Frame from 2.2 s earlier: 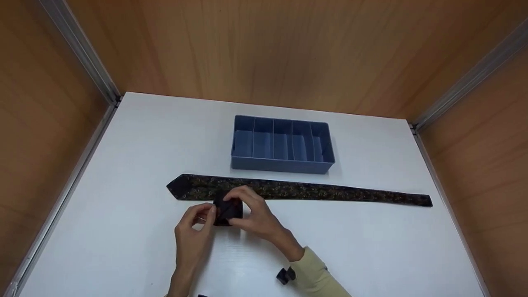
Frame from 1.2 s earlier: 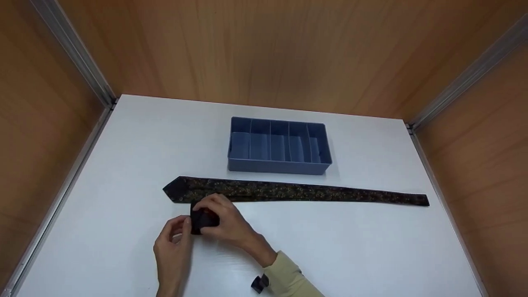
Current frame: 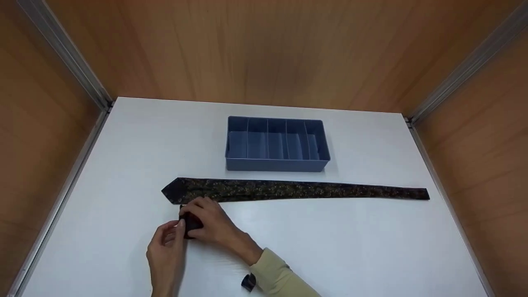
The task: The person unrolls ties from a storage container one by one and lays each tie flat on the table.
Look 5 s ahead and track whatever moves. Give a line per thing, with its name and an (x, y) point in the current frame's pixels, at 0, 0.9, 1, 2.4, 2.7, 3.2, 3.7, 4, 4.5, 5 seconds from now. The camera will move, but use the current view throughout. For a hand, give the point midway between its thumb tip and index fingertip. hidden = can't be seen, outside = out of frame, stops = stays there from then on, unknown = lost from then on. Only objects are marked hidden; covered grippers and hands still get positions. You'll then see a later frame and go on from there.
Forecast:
navy tie with orange flowers: (191, 223) (188, 223) (184, 223) (177, 228) (180, 228) (181, 228) (185, 229) (186, 229) (189, 228) (191, 228)
left hand: (176, 220) (175, 218) (171, 219) (160, 222) (168, 223) (171, 226) (173, 227) (174, 228) stops
right hand: (179, 222) (177, 221) (175, 220) (171, 225) (174, 225) (177, 226) (184, 228) (187, 227) (194, 223) (200, 224)

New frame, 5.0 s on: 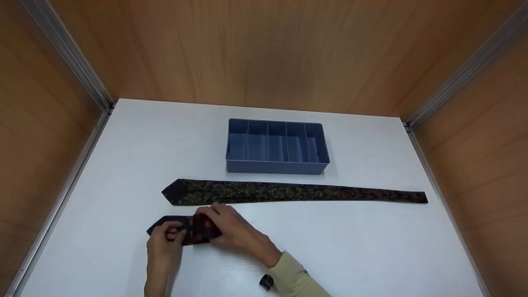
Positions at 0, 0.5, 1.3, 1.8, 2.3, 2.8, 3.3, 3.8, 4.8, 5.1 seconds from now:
navy tie with orange flowers: (191, 229) (194, 229) (199, 229) (204, 228) (213, 228) (213, 228) (216, 228) (217, 228) (220, 227) (222, 227)
left hand: (178, 229) (178, 229) (178, 229) (191, 220) (206, 221) stops
right hand: (200, 226) (206, 225) (216, 220) (217, 220) (222, 220) (226, 221) (231, 221) (235, 220) (245, 221) (249, 220)

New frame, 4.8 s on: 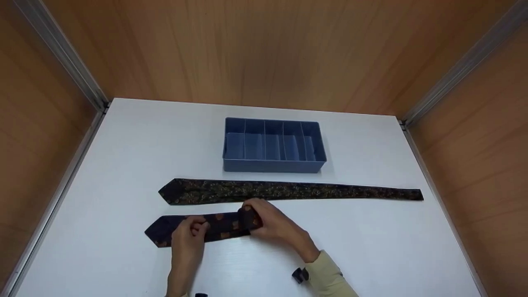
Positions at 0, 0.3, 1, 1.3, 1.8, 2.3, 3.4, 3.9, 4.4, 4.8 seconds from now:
navy tie with orange flowers: (218, 226) (219, 227) (220, 226) (221, 226) (223, 226) (225, 225) (229, 224) (232, 224) stops
right hand: (242, 220) (246, 218) (253, 219) (256, 219) (262, 219) (269, 219) (279, 218) (285, 218) (288, 219) (291, 218)

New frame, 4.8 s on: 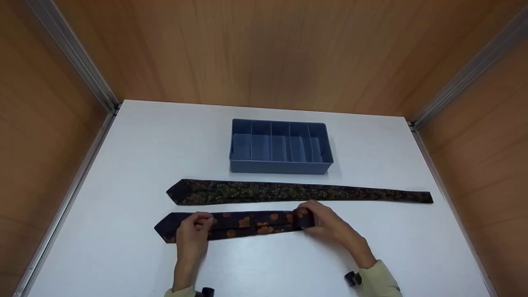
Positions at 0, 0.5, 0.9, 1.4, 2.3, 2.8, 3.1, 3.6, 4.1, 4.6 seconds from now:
navy tie with orange flowers: (241, 224) (244, 224) (246, 223) (247, 224) (251, 224) (253, 223) (255, 223) (257, 223) (258, 223) (261, 223)
right hand: (297, 220) (303, 220) (306, 220) (310, 220) (319, 220) (323, 220) (327, 220) (332, 221) (336, 221) (343, 222)

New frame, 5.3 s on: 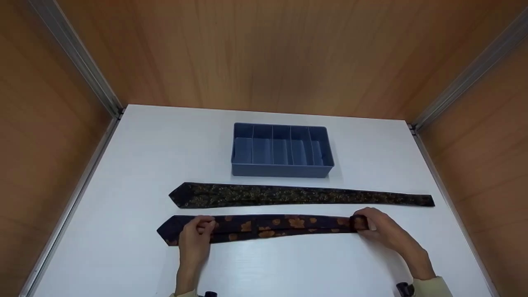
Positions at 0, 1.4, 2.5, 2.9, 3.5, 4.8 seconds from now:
navy tie with orange flowers: (266, 226) (272, 226) (275, 225) (276, 225) (279, 225) (284, 225)
right hand: (352, 224) (364, 221) (376, 222) (378, 222) (383, 223) (394, 223)

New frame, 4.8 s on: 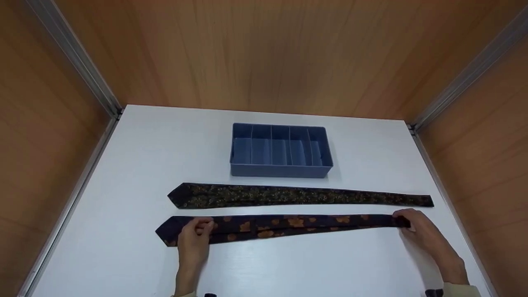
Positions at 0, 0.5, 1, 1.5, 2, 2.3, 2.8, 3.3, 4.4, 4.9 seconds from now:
navy tie with orange flowers: (283, 225) (284, 225) (285, 225) (287, 225) (289, 224) stops
right hand: (393, 223) (396, 223) (398, 222) (405, 222) (410, 221) (416, 221) (422, 218) (422, 220) (422, 219) (423, 213)

